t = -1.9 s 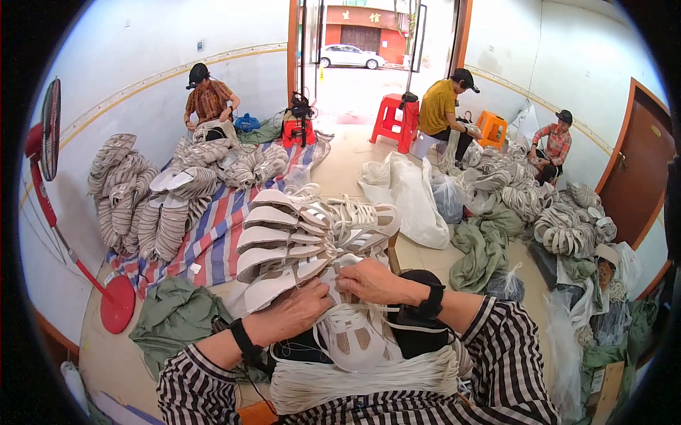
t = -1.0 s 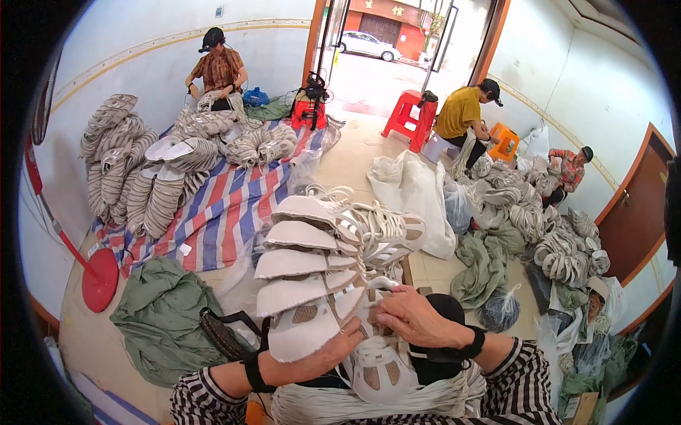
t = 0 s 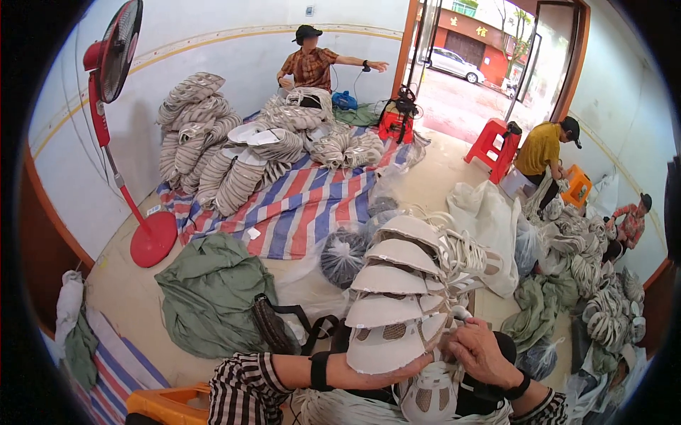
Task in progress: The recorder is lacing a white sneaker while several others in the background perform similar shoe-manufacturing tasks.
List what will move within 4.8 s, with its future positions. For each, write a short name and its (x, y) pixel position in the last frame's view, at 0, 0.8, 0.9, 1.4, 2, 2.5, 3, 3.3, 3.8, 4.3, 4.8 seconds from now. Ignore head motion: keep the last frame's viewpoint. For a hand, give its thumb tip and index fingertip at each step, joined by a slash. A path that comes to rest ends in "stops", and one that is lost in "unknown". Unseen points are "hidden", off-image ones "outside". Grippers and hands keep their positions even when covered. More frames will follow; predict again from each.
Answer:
white and beige sneaker upper: (432, 377) (441, 373) (449, 369) (456, 370) (466, 377) (449, 383) (454, 381) (449, 376) (482, 384) stops
white flat shoelace: (434, 372) (431, 370) (430, 368) (427, 369) (426, 369) (415, 361) (419, 360) (422, 368) (456, 365) (453, 374) (466, 390)
left hand: (402, 348)/(425, 340) (399, 364)/(408, 358) (402, 361)/(408, 358) (388, 363)/(401, 360) (400, 366)/(403, 358) (398, 345)/(394, 342) (406, 349)/(412, 342) outside outside outside unknown
right hand: (451, 347)/(453, 349) (444, 348)/(444, 348) (439, 347)/(439, 347) (436, 347)/(438, 349) (433, 342)/(432, 346) (427, 333)/(428, 336) (426, 329)/(426, 331) (426, 329)/(425, 333) (383, 380)/(384, 370) outside/(229, 411) (467, 379)/(467, 368)

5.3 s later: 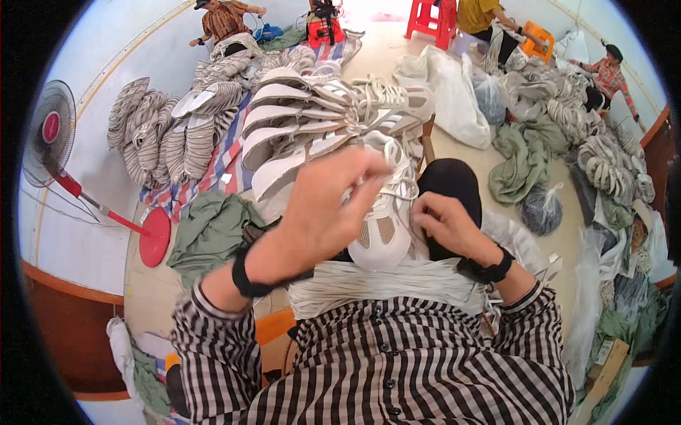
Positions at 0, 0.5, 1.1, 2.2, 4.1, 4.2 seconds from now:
white and beige sneaker upper: (380, 202) (369, 206) (367, 207) (365, 207) (373, 205) (373, 205)
white flat shoelace: (392, 189) (371, 196) (366, 194) (358, 196) (373, 184) (374, 184)
left hand: (376, 175)/(386, 160) (345, 196)/(344, 187) (309, 214)/(308, 218) (327, 236)/(326, 219) (349, 195)/(345, 188) (350, 195)/(345, 189)
right hand: (418, 218)/(418, 216) (399, 207)/(402, 198) (414, 179)/(411, 171) (382, 184)/(381, 176) (566, 88)/(557, 77) (570, 90)/(560, 79)

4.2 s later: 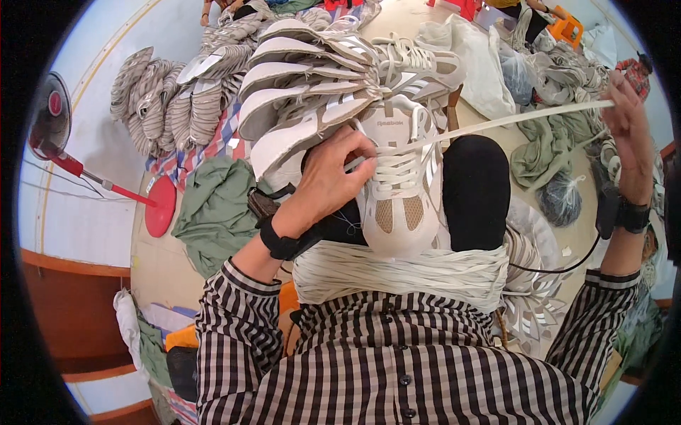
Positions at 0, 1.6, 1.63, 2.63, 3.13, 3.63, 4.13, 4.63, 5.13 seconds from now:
white flat shoelace: (400, 155) (410, 182) (413, 180) (401, 165) (405, 169) (392, 173) (392, 175) stops
left hand: (372, 165)/(366, 158) (317, 232)/(319, 238) (321, 229)/(322, 236) (415, 214)/(423, 193) (380, 182)/(381, 168) (372, 133)/(367, 107) (368, 134)/(366, 106) (370, 135)/(371, 110) (370, 159)/(367, 145)
right hand: (621, 89)/(609, 73) (549, 145)/(537, 151) (545, 142)/(533, 149) (430, 214)/(423, 205) (439, 202)/(441, 198) (421, 149)/(412, 136) (416, 155)/(408, 149) (407, 156)/(402, 151) (401, 149)/(400, 147)

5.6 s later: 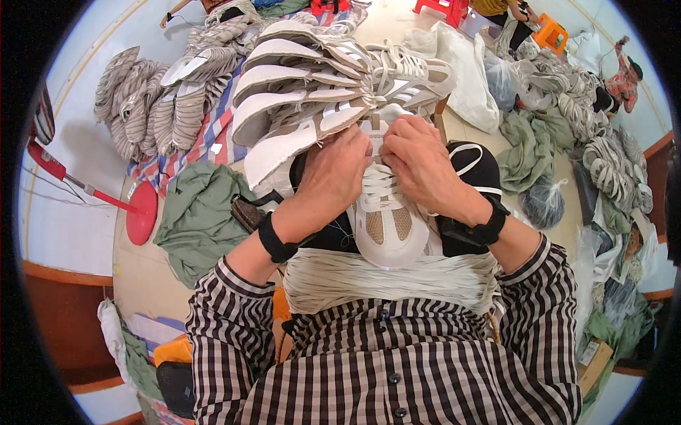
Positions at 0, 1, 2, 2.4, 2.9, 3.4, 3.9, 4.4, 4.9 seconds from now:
white flat shoelace: (380, 183) (380, 172) (385, 169) (432, 192) (403, 227) (381, 180) stops
left hand: (368, 160)/(363, 153) (166, 227)/(163, 229) (182, 243)/(181, 242) (483, 230)/(540, 125) (254, 279)/(269, 264) (377, 239)/(403, 211) (381, 230)/(381, 232) (360, 155)/(354, 154) (359, 167)/(359, 161)
right hand: (393, 157)/(392, 155) (381, 154)/(388, 164) (563, 141)/(550, 134) unknown

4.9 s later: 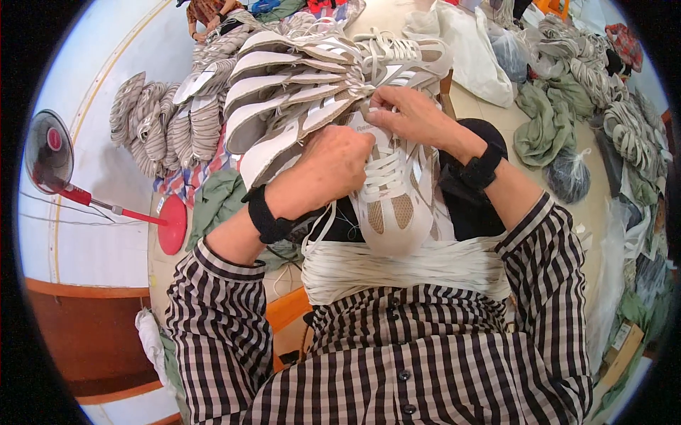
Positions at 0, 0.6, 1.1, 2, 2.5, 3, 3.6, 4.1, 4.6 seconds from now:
white flat shoelace: (383, 170) (383, 170) (384, 172) (409, 158) (383, 157) stops
left hand: (357, 159)/(356, 153) (363, 149)/(358, 149) (369, 146)/(366, 147) (387, 155)/(394, 146) (326, 185)/(321, 165) (304, 181)/(308, 178) (281, 195)/(282, 192) (241, 211)/(243, 201) (230, 216)/(230, 207)
right hand: (370, 116)/(380, 110) (398, 139)/(392, 122) (401, 142)/(396, 133) (591, 197)/(591, 193) (444, 178)/(440, 161) (539, 157)/(536, 152) (481, 166)/(475, 133) (506, 157)/(503, 152) (562, 156)/(564, 158)

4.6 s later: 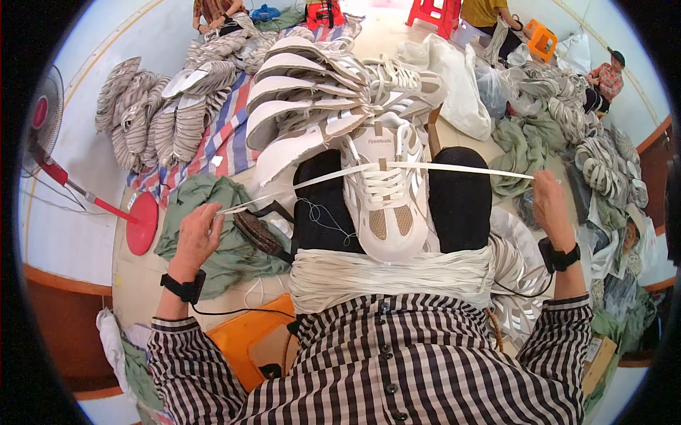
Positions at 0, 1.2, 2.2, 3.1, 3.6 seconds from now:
left hand: (217, 218)/(218, 208) (365, 174)/(361, 169) (341, 176)/(340, 166) (280, 202)/(290, 184) (256, 203)/(263, 190)
right hand: (537, 183)/(538, 185) (402, 137)/(393, 119) (411, 147)/(407, 131) (458, 176)/(456, 172) (504, 161)/(500, 155)

